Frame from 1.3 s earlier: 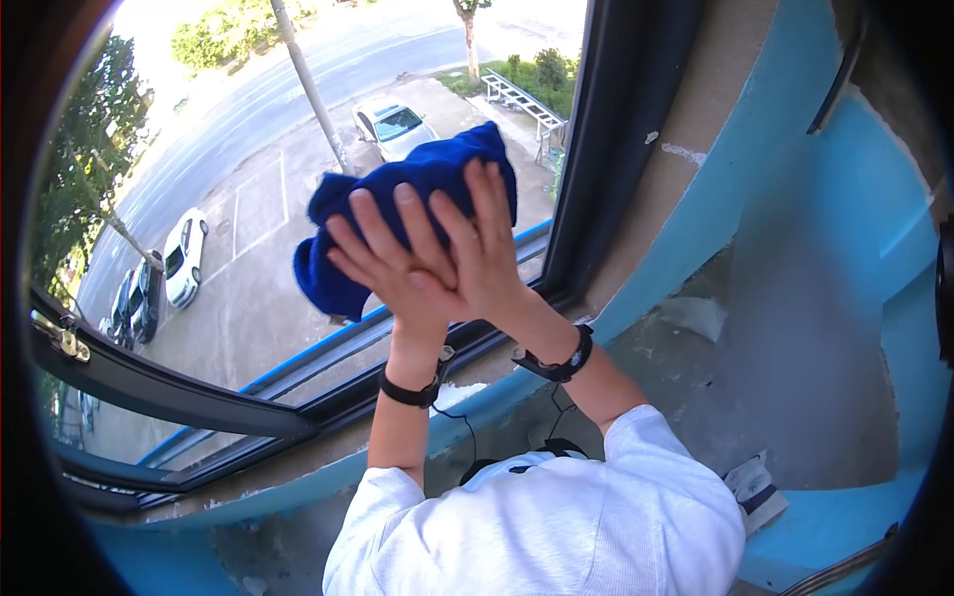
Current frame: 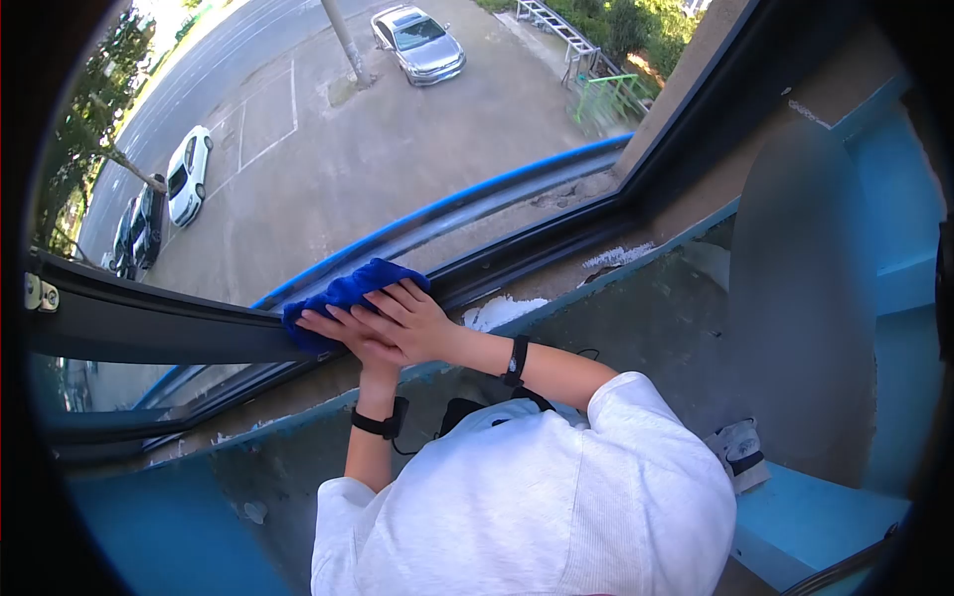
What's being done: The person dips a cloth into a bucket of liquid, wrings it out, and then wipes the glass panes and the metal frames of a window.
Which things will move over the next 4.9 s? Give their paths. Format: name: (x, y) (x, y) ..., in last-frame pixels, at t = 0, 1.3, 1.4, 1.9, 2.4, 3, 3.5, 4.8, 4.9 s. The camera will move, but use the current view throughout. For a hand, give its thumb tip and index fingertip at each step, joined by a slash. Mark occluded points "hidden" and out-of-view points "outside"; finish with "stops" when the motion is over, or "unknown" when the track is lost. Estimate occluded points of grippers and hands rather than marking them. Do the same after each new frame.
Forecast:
blue cloth: (355, 298) (538, 211) (509, 222) (332, 307) (288, 363) (636, 355) (787, 407) (870, 297) (875, 292)
dark-framed sliding window sash: (358, 164) (358, 164) (309, 132) (134, 263) (88, 359) (194, 377) hidden hidden hidden
left hand: (389, 297)/(344, 293) (556, 224)/(581, 201) (527, 231)/(551, 208) (370, 309)/(350, 297) (327, 372)/(284, 385) (622, 359)/(631, 337) (778, 408)/(774, 385) (873, 294)/(871, 291) (879, 291)/(877, 287)
right hand: (369, 342)/(357, 308) (525, 247)/(625, 166) (495, 260)/(592, 175) (378, 354)/(403, 279) (307, 347)/(292, 320) (613, 400)/(616, 348) (789, 413)/(789, 400) (873, 307)/(868, 305) (875, 298)/(873, 299)

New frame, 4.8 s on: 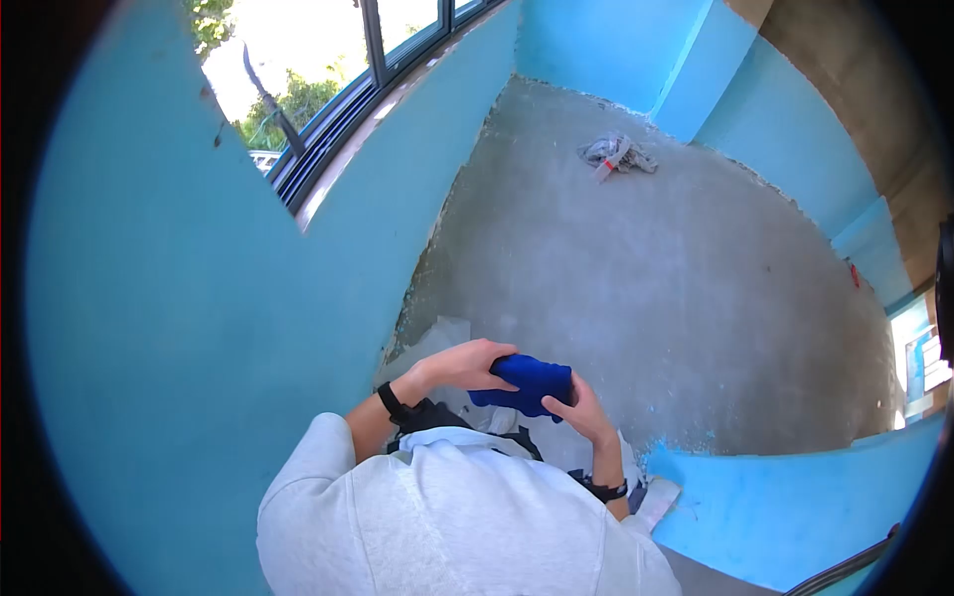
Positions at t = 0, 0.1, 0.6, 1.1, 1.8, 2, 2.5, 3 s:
blue cloth: (525, 383) (544, 342) (549, 177) (537, 109) (453, 15) outside (390, 8) outside
left hand: (515, 388)/(517, 367) (542, 345)/(540, 327) (540, 194)/(539, 178) (524, 113)/(529, 100) outside outside (400, 14)/(395, 8) outside
right hand: (543, 399)/(547, 375) (556, 349)/(564, 335) (557, 170)/(563, 166) (547, 107)/(549, 102) (464, 8)/(462, 6) outside (403, 15)/(397, 2) outside

